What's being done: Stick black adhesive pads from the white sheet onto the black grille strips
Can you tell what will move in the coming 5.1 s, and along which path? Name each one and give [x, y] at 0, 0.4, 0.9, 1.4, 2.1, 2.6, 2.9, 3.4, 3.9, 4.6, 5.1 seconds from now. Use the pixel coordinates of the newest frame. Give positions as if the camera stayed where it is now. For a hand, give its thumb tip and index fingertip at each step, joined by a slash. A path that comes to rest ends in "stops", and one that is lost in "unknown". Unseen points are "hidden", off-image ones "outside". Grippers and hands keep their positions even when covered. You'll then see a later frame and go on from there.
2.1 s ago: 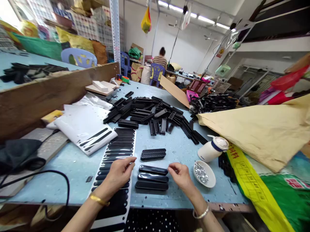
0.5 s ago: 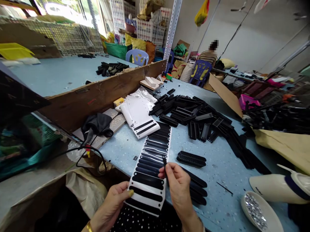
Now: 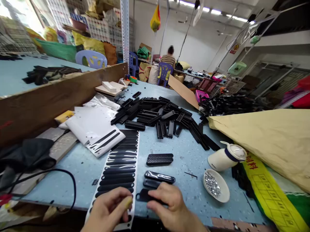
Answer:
black adhesive pad: [148, 197] [162, 187] [170, 155] [162, 162] [159, 162] stops
right hand: [151, 201]/[147, 194] [176, 194]/[171, 188] [174, 159]/[173, 158] [173, 166]/[170, 162] [167, 164]/[165, 162] stops

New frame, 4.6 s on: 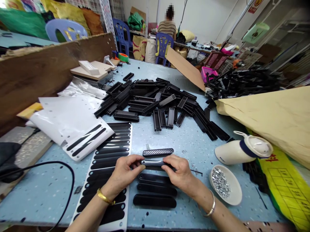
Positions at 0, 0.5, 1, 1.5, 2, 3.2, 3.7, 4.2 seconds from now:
white sheet of black adhesive pads: [108, 168] [108, 168] [108, 168] [108, 168] [108, 168] [108, 168] [108, 168] [103, 186]
black adhesive pad: [154, 163] [154, 163] [154, 163] [157, 163] [158, 162] [155, 164] [148, 165] [156, 171]
black grille strip: [154, 165] [154, 165] [154, 164] [157, 165] [158, 164] [155, 166] [149, 166] [156, 172]
left hand: [144, 165]/[146, 160] [144, 160]/[147, 161] [144, 160]/[146, 161] [144, 159]/[146, 160] [147, 164]/[147, 158] [147, 166]/[148, 163] [143, 170]/[148, 159] outside
right hand: [164, 164]/[161, 163] [163, 165]/[160, 163] [165, 165]/[161, 161] [180, 158]/[176, 157] [174, 160]/[170, 162] [163, 160]/[164, 165] [148, 159]/[152, 166] outside/[89, 226]

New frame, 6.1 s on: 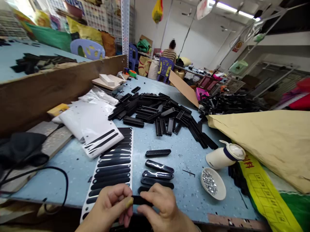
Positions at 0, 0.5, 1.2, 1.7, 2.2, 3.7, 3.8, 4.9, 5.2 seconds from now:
black adhesive pad: [140, 200] [163, 171] [165, 148] [158, 153] stops
black grille strip: [158, 153] [158, 153] [154, 155] [157, 160] stops
left hand: [138, 197]/[131, 206] [149, 164]/[146, 168] [148, 154]/[148, 150] [148, 154]/[150, 153] stops
right hand: [140, 208]/[138, 195] [178, 177]/[174, 172] [170, 152]/[168, 149] [167, 155]/[164, 153] [165, 155]/[163, 153] stops

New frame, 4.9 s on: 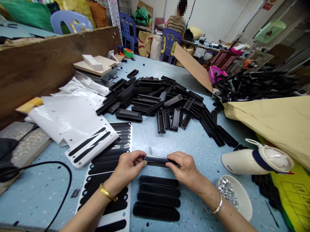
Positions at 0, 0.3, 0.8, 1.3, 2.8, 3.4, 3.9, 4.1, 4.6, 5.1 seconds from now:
black adhesive pad: [158, 159] [158, 159] [158, 160] [159, 160] [159, 159] [159, 160] [161, 160] [162, 160] [162, 167] hidden
black grille strip: [158, 162] [158, 161] [158, 162] [159, 162] [158, 162] [159, 162] [161, 162] [162, 162] [162, 170] hidden
left hand: [146, 161]/[148, 159] [146, 161]/[148, 159] [147, 160]/[149, 158] [147, 160]/[148, 158] [150, 155]/[148, 158] [150, 155]/[149, 158] [150, 155]/[149, 158] [150, 155]/[148, 158] [153, 165]/[152, 162] [157, 176]/[162, 169]
right hand: [167, 162]/[165, 160] [167, 162]/[165, 160] [167, 162]/[165, 161] [168, 162]/[166, 162] [168, 164]/[165, 162] [169, 163]/[167, 159] [186, 154]/[183, 151] [181, 157]/[177, 159] [175, 163]/[173, 170] [167, 162]/[166, 165]

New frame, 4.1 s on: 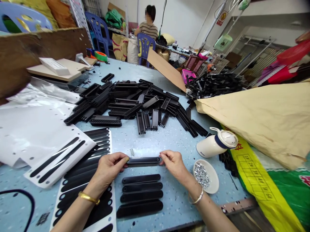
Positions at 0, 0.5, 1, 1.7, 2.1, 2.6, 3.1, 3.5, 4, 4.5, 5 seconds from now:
black adhesive pad: [143, 160] [144, 167] hidden hidden hidden hidden hidden hidden hidden hidden hidden
black grille strip: [143, 162] [144, 169] hidden hidden hidden hidden hidden hidden hidden hidden hidden
bunch of padded black grille strips: [141, 195] [141, 195] [145, 192] [136, 208] [136, 227] outside hidden hidden hidden hidden hidden
black grille strip: hidden hidden hidden hidden hidden hidden hidden hidden hidden [141, 117] [155, 139]
black grille strip: hidden hidden hidden hidden hidden hidden hidden hidden hidden [101, 126] [146, 163]
black grille strip: [105, 121] [105, 121] [105, 121] [105, 121] [105, 121] [105, 121] [105, 121] [105, 121] [105, 121] [115, 134] [143, 189]
left hand: [131, 157]/[130, 161] [134, 166]/[133, 164] [139, 176]/[144, 168] outside/[135, 228] [134, 224]/[126, 215] outside/[127, 207] unknown
right hand: [161, 153]/[158, 157] [156, 161]/[155, 167] [149, 161]/[148, 165] [136, 182]/[143, 182] [144, 194]/[148, 193] [139, 225]/[143, 205] unknown

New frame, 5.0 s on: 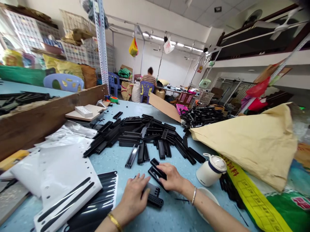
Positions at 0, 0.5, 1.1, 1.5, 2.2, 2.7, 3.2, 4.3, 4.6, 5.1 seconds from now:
black grille strip: [158, 167] [163, 170] [152, 184] [152, 186] [150, 184] stops
black grille strip: [157, 177] [163, 184] [150, 194] [151, 199] [150, 199] [148, 193] stops
black grille strip: [152, 189] [142, 212] [142, 212] [142, 212] [142, 212] [142, 212] [142, 214] [147, 202] stops
black grille strip: [152, 200] [146, 230] stops
left hand: [146, 189]/[150, 178] [160, 179]/[163, 170] [132, 187]/[138, 178] [142, 182]/[140, 181] [137, 197]/[134, 195] [132, 196]/[134, 191] [123, 220]/[127, 217] [133, 206]/[136, 203] [125, 223]/[128, 214] outside/[128, 227]
right hand: [162, 178]/[157, 167] [187, 195]/[180, 192] [163, 205]/[159, 187] [161, 191]/[162, 187] [163, 205]/[166, 203] [163, 199]/[162, 194] [157, 217]/[158, 212] [161, 208]/[158, 210] [164, 218]/[163, 211] outside/[158, 227]

